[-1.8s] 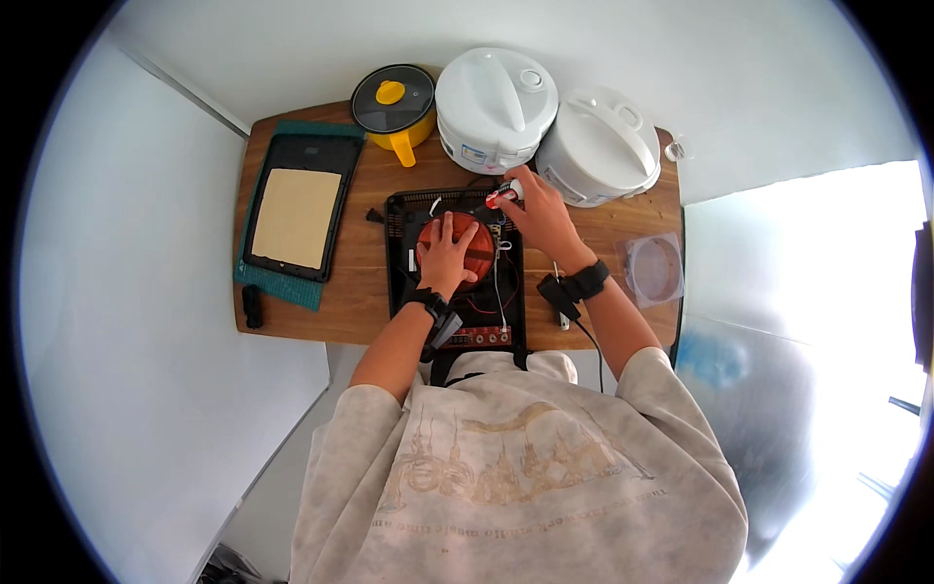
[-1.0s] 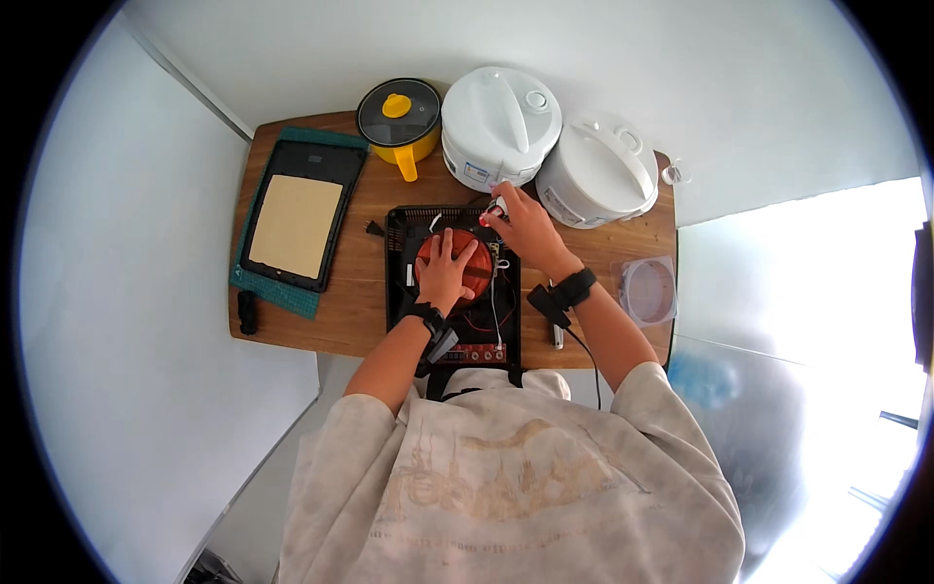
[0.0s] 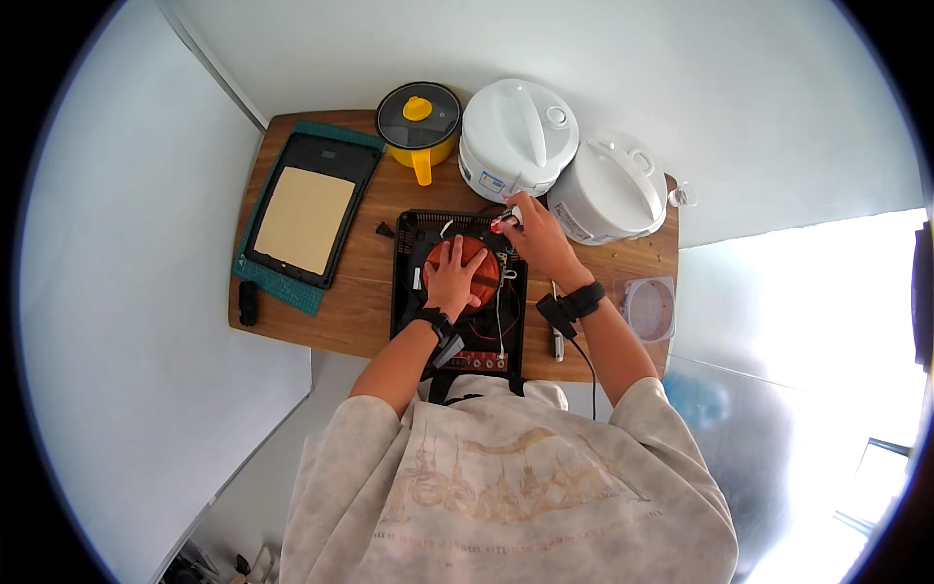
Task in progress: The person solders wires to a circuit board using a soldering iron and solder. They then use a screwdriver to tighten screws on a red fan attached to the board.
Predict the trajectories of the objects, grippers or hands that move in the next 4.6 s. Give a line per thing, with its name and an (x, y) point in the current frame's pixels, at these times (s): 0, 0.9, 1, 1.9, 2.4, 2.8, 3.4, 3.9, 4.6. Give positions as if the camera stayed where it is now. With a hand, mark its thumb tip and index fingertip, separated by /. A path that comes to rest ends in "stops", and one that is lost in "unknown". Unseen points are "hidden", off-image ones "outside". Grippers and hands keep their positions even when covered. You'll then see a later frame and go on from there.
left hand: (473, 306)/(484, 251) (473, 305)/(485, 250) (473, 305)/(484, 250) (473, 303)/(484, 251) (475, 304)/(484, 251) (466, 272)/(463, 247) (427, 262)/(423, 254) stops
right hand: (502, 225)/(512, 203) (503, 232)/(501, 208) (503, 233)/(497, 208) (493, 219)/(514, 211) (492, 221)/(494, 203) (498, 222)/(495, 199) (495, 224)/(495, 201) (495, 227)/(496, 197) (489, 229)/(490, 205)

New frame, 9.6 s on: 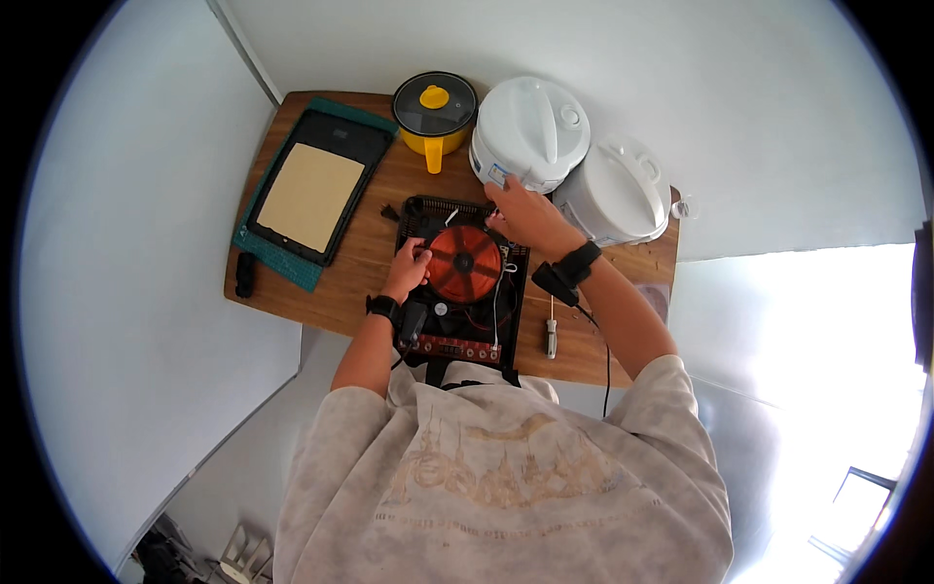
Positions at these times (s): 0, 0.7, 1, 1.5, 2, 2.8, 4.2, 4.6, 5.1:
screwdriver with stars-and-stripes handle: (495, 215) (494, 219) (493, 218) (491, 210) hidden hidden (522, 208) (570, 268) (587, 284)
left hand: (429, 252)/(424, 241) (428, 251)/(425, 242) (428, 251)/(425, 242) (427, 250)/(423, 240) (422, 251)/(418, 242) (419, 249)/(416, 240) (422, 249)/(419, 242) (418, 248)/(417, 240) (401, 255)/(400, 246)
right hand: (493, 218)/(492, 193) (489, 217)/(491, 195) (487, 218)/(488, 192) (490, 220)/(495, 193) (485, 223)/(482, 208) (480, 225)/(485, 193) (515, 211)/(528, 194) (566, 269)/(581, 260) (588, 286)/(602, 278)

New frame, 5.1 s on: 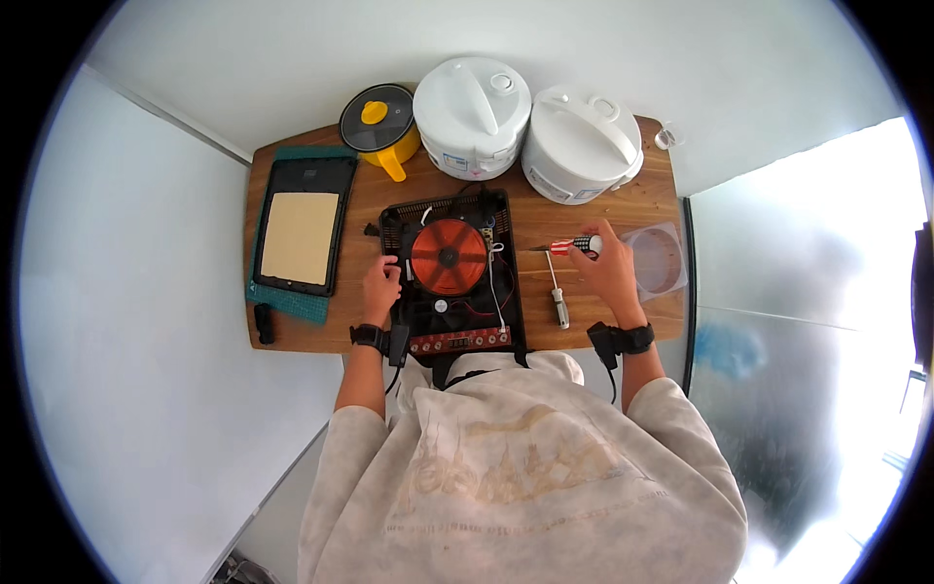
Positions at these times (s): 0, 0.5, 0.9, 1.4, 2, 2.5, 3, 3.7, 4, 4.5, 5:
screwdriver with stars-and-stripes handle: (572, 245) (561, 261) (558, 265) (556, 267) (622, 265) (602, 273) (582, 262) (573, 266) (544, 243) (521, 217) (552, 235)
left hand: (397, 267)/(394, 258) (416, 284)/(412, 278) (417, 283)/(412, 284) (414, 282)/(414, 284) (410, 278)/(409, 282) (410, 278)/(405, 281) (428, 286)/(426, 255) (413, 283)/(425, 253) (411, 270)/(431, 242) (435, 274)/(433, 243) (460, 286)/(448, 235)
right hand: (573, 247)/(586, 235) (561, 264)/(574, 249) (557, 268)/(570, 253) (555, 270)/(567, 256) (627, 263)/(642, 257) (607, 269)/(621, 262) (585, 261)/(601, 252) (574, 264)/(591, 253) (545, 241)/(561, 228) (520, 217)/(535, 201) (553, 234)/(568, 222)

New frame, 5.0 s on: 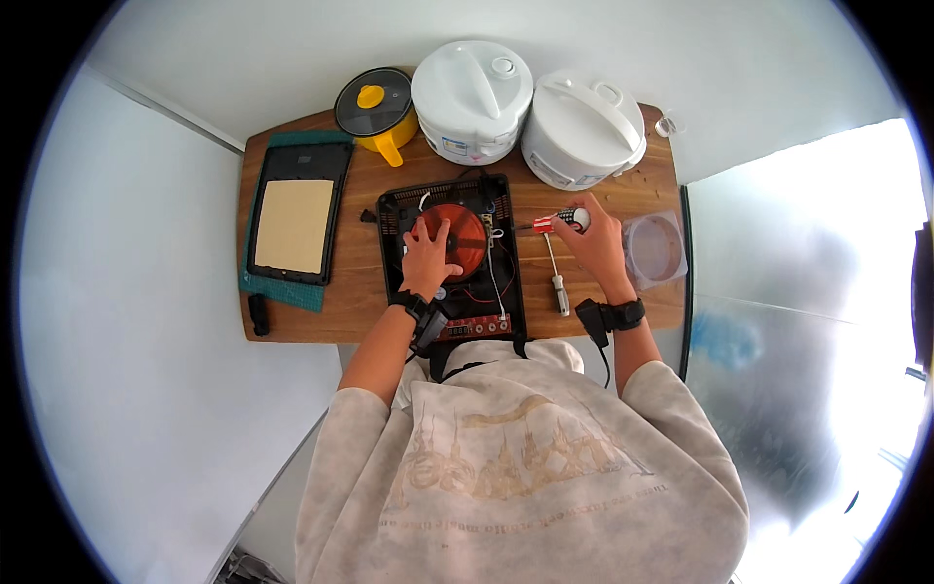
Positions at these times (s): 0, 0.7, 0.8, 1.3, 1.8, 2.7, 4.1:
screwdriver with stars-and-stripes handle: (555, 222) (568, 233) (569, 234) (565, 235) (568, 239) (572, 243) (532, 291)
left hand: (458, 274)/(446, 221) (464, 219)/(452, 194) (461, 219)/(453, 198) (458, 210)/(456, 200) (457, 210)/(460, 208) (453, 209)/(455, 204) (516, 289)/(517, 285)
right hand: (556, 220)/(571, 208) (571, 233)/(586, 222) (572, 236)/(587, 225) (567, 237)/(582, 227) (568, 240)/(583, 229) (574, 244)/(588, 235) (521, 297)/(530, 290)

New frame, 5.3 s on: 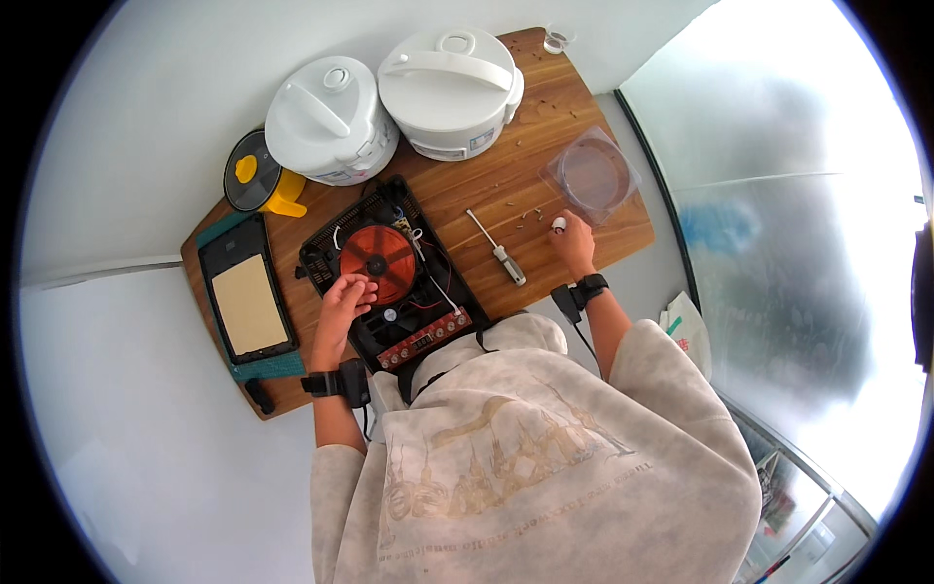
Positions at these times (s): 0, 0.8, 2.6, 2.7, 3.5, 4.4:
screwdriver with stars-and-stripes handle: (559, 225) (549, 216) (517, 248) (513, 247) (485, 247) (483, 249)
left hand: (360, 283)/(367, 282) (361, 283)/(368, 282) (404, 290)/(413, 279) (403, 290)/(413, 279) (403, 281)/(417, 277) (398, 270)/(416, 271)
right hand: (553, 228)/(558, 220) (537, 217)/(544, 217) (557, 187)/(539, 196) (557, 186)/(539, 195) (512, 206)/(510, 201) (506, 218)/(507, 208)

